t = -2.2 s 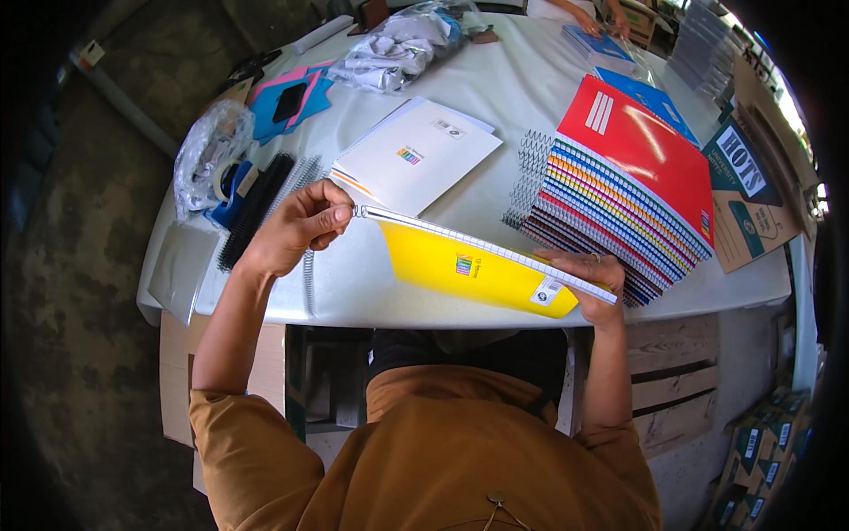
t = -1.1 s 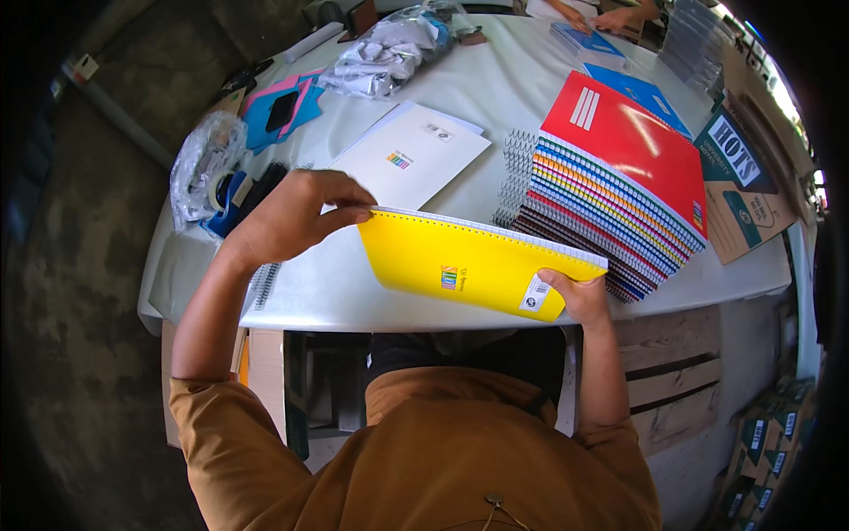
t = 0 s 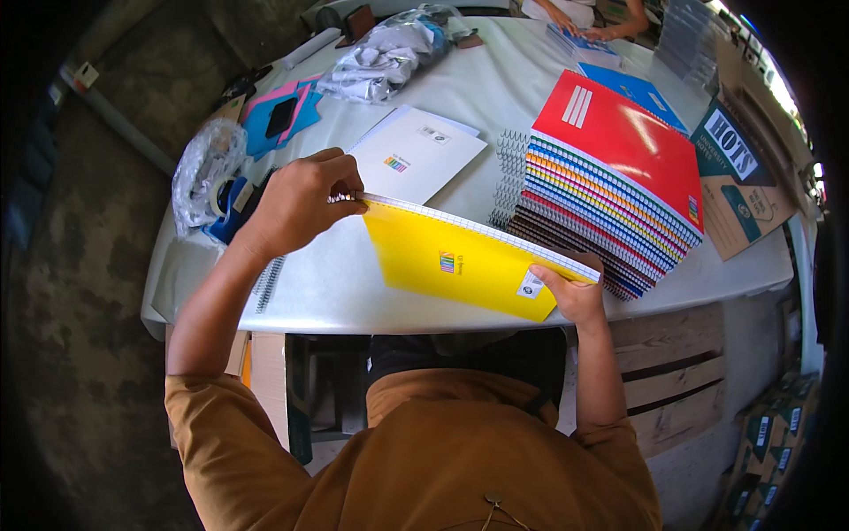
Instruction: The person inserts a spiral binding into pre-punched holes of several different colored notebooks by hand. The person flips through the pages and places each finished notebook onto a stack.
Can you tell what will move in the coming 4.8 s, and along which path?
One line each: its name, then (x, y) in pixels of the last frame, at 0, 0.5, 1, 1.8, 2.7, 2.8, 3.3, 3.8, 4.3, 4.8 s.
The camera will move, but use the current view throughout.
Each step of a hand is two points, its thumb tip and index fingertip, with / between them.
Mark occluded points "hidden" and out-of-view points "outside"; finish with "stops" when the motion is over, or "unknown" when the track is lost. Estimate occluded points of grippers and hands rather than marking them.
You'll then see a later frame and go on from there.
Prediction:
yellow notebook: (467, 262) (459, 260) (456, 264) (440, 284) (450, 298) (438, 294) (445, 264) (435, 291) (419, 268) (420, 256)
wire spiral coil: (299, 208) (298, 210) (303, 210) (313, 208) (323, 226) (319, 238) (333, 198) (364, 246) (357, 235) (401, 231)
left hand: (357, 202)/(357, 187) (349, 204)/(346, 182) (351, 224)/(353, 201) (411, 304)/(358, 223) (419, 345)/(384, 259) (380, 301)/(288, 222) (430, 200)/(393, 197) (384, 305)/(308, 221) (446, 346)/(404, 282) (476, 378)/(469, 302)
right hand: (535, 270)/(531, 253) (524, 276)/(521, 260) (525, 280)/(519, 264) (506, 310)/(506, 284) (502, 314)/(501, 285) (495, 320)/(492, 293) (496, 277)/(491, 257) (473, 314)/(463, 288) (478, 306)/(469, 280) (479, 297)/(469, 268)

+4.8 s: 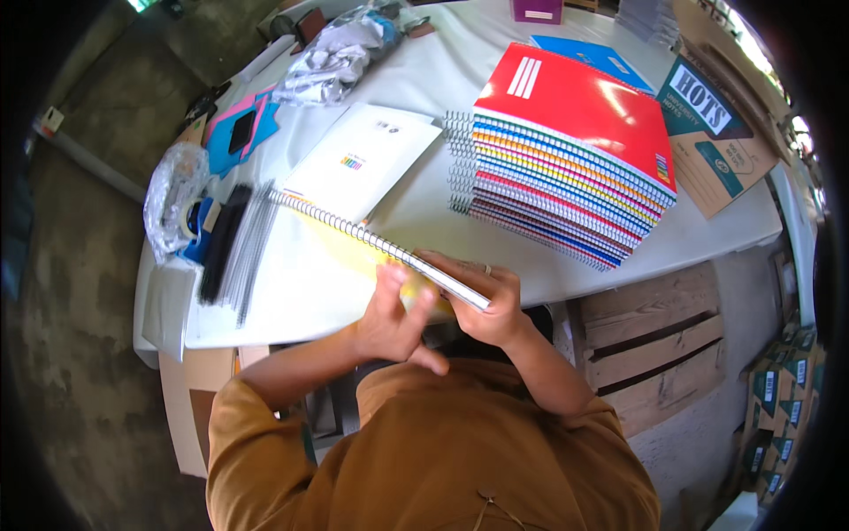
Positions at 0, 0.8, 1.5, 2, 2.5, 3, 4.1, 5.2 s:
yellow notebook: (371, 252) (356, 238) (475, 251) (586, 102) stops
white notebook: (358, 162) (358, 162) (358, 162) (358, 162) (358, 162) (352, 146) (393, 251) (398, 255)
wire spiral coil: (352, 230) (377, 221) (489, 215) (578, 139) (568, 134) stops
left hand: (449, 368)/(425, 293) (478, 301)/(462, 239) (439, 196)/(433, 135) (503, 99)/(481, 77) (407, 137)/(388, 131) (362, 165)/(356, 176) (348, 287)/(347, 270) (283, 247)/(292, 236)
right hand: (439, 286)/(421, 258) (427, 291)/(422, 259) (548, 248)/(548, 209) (656, 184)/(654, 158) (662, 229)/(696, 213) (433, 261)/(431, 237) (458, 250)/(456, 225) (488, 244)/(482, 218)

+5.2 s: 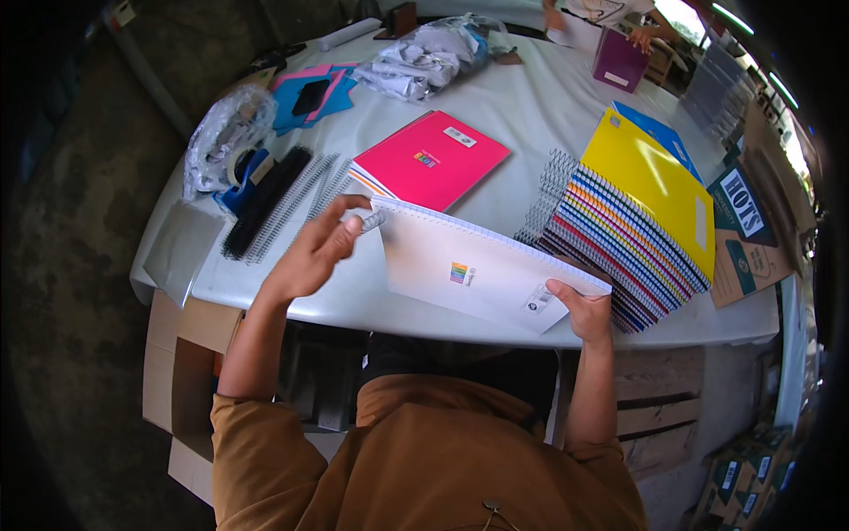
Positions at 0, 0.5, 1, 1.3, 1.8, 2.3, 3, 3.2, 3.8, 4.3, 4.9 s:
white notebook: (475, 271) (473, 278) (476, 276) (478, 278) (478, 281) (481, 277) (486, 271) (482, 275) (482, 280) (479, 279) (470, 293)
wire spiral coil: (325, 228) (308, 235) (305, 247) (305, 251) (301, 223) (318, 220) (317, 205) (314, 210) (318, 208) (326, 204) (341, 215)
left hand: (363, 229)/(369, 220) (353, 205)/(345, 239) (358, 192)/(338, 236) (359, 215)/(348, 248) (365, 217)/(349, 215) (379, 205)/(387, 193) (373, 201)/(372, 184) (370, 209)/(366, 194) (358, 227)/(374, 191) (396, 226)/(393, 182) (412, 278)/(344, 203)
right hand: (551, 284)/(552, 259) (550, 290)/(551, 269) (548, 292)/(549, 274) (551, 293)/(551, 274) (550, 301)/(546, 285) (553, 285)/(555, 266) (540, 292)/(539, 274) (540, 293)/(540, 278) (538, 299)/(530, 281) (535, 307)/(533, 286) (522, 326)/(527, 298)

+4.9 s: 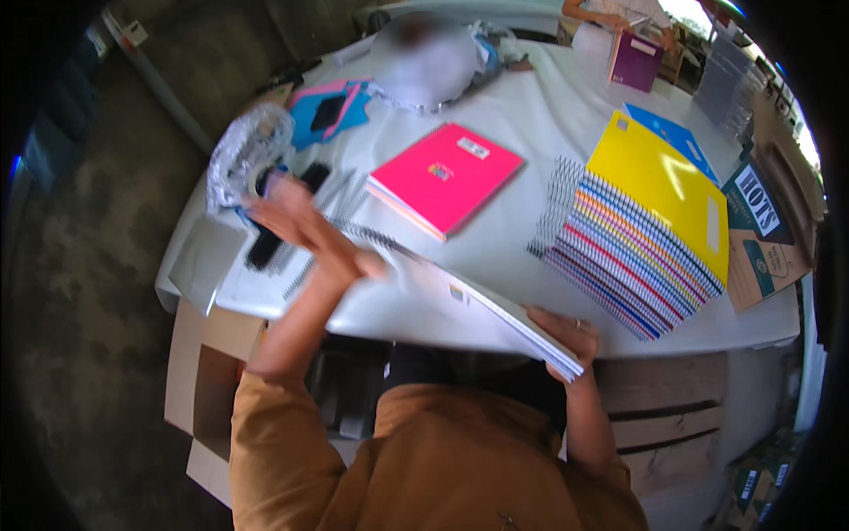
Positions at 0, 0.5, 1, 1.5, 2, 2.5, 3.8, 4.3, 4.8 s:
white notebook: (471, 303) (477, 303) (471, 304) (461, 310) (446, 268) (447, 257) (472, 357) (749, 223) (703, 46)
wire spiral coil: (352, 230) (370, 228) (401, 238) (421, 280) (422, 247) (445, 244) (430, 301) (701, 190) (682, 161)
left hand: (423, 289)/(352, 218) (449, 354)/(438, 285) (443, 320)/(400, 234) (482, 328)/(441, 261) (478, 383)/(489, 352) (510, 394)/(516, 306) (530, 339)/(533, 297) (615, 107)/(643, 42) (706, 58)/(703, 42)
right hand: (530, 335)/(534, 307) (522, 337)/(529, 308) (506, 337)/(512, 309) (500, 334)/(503, 307) (503, 319)/(504, 292) (486, 321)/(501, 279) (514, 347)/(530, 308) (787, 352)/(806, 354) (729, 244)/(764, 249)

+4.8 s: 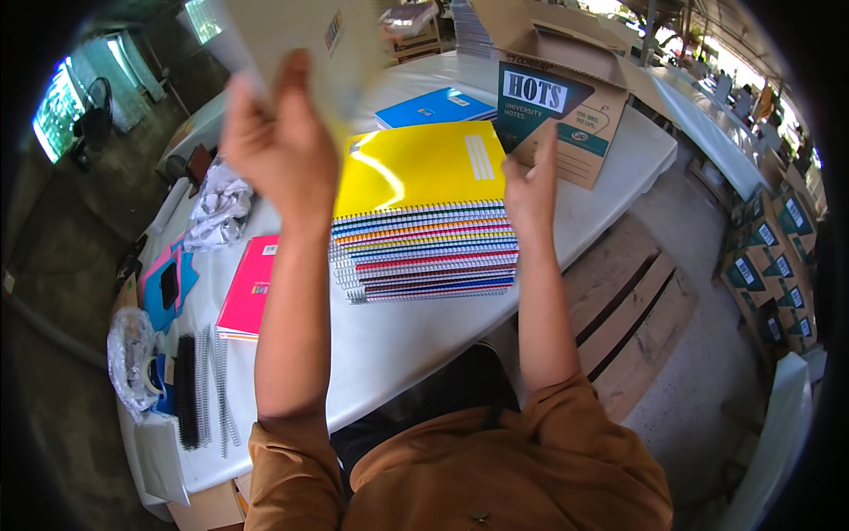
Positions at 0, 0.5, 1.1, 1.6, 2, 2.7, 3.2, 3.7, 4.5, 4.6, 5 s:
white notebook: (302, 53) (415, 166) (422, 168) (414, 166) stops
pink notebook: (249, 287) (249, 287) (249, 287) (256, 286) (335, 397) (345, 350) (318, 348) (316, 345) (321, 350) stops
wire spiral coil: (401, 140) (409, 126) (424, 123) (411, 122) stops
left hand: (304, 64)/(297, 51) (325, 177)/(310, 179) (320, 189)/(314, 194) (263, 302)/(258, 301) (316, 457)/(319, 447) (297, 390)/(292, 370) (192, 359)/(189, 367) (223, 348)/(230, 363) (242, 366)/(233, 340) (237, 346)/(227, 323) (233, 352)/(222, 331)
right hand: (508, 158)/(551, 128) (516, 165)/(524, 156) (505, 176)/(513, 172) (377, 345)/(371, 318) (356, 342)/(347, 351) (396, 334)/(388, 325) (392, 317)/(382, 298) (390, 311)/(383, 294) (394, 312)/(386, 295) (394, 313)/(386, 297) (391, 328)/(382, 319)

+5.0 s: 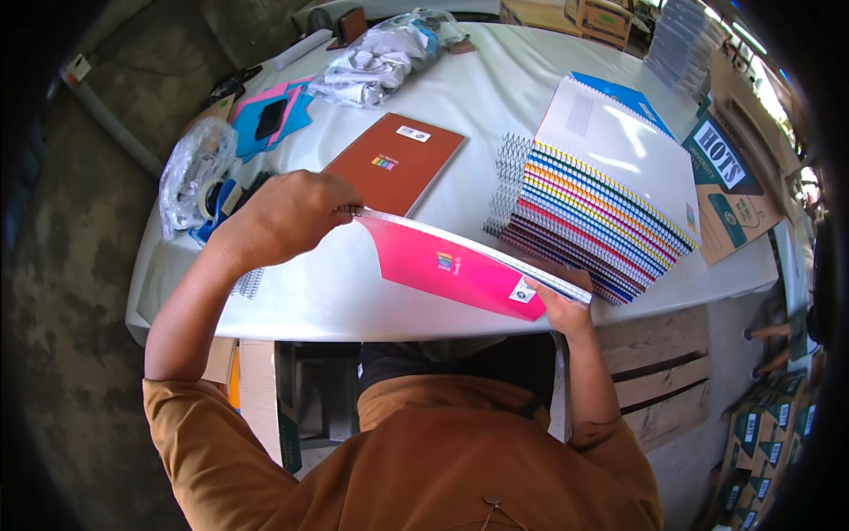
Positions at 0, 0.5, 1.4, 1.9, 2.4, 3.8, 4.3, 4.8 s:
pink notebook: (459, 265) (456, 271) (454, 291) (458, 295) (453, 306) (442, 279) (428, 237) (454, 247)
wire spiral coil: (292, 220) (300, 221) (330, 222) (358, 223) (376, 250) (418, 263) (434, 217) (451, 213)
left hand: (351, 213)/(351, 183) (355, 238)/(359, 207) (396, 280)/(319, 229) (427, 309)/(357, 233) (411, 308)/(377, 210) (477, 376)/(469, 291) (530, 313)/(519, 219) (498, 65)/(478, 70)
right hand: (527, 279)/(524, 265) (531, 289)/(520, 268) (505, 325)/(507, 297) (502, 328)/(505, 297) (496, 328)/(501, 298) (465, 317)/(466, 280) (486, 295)/(484, 270) (471, 271)/(463, 250)

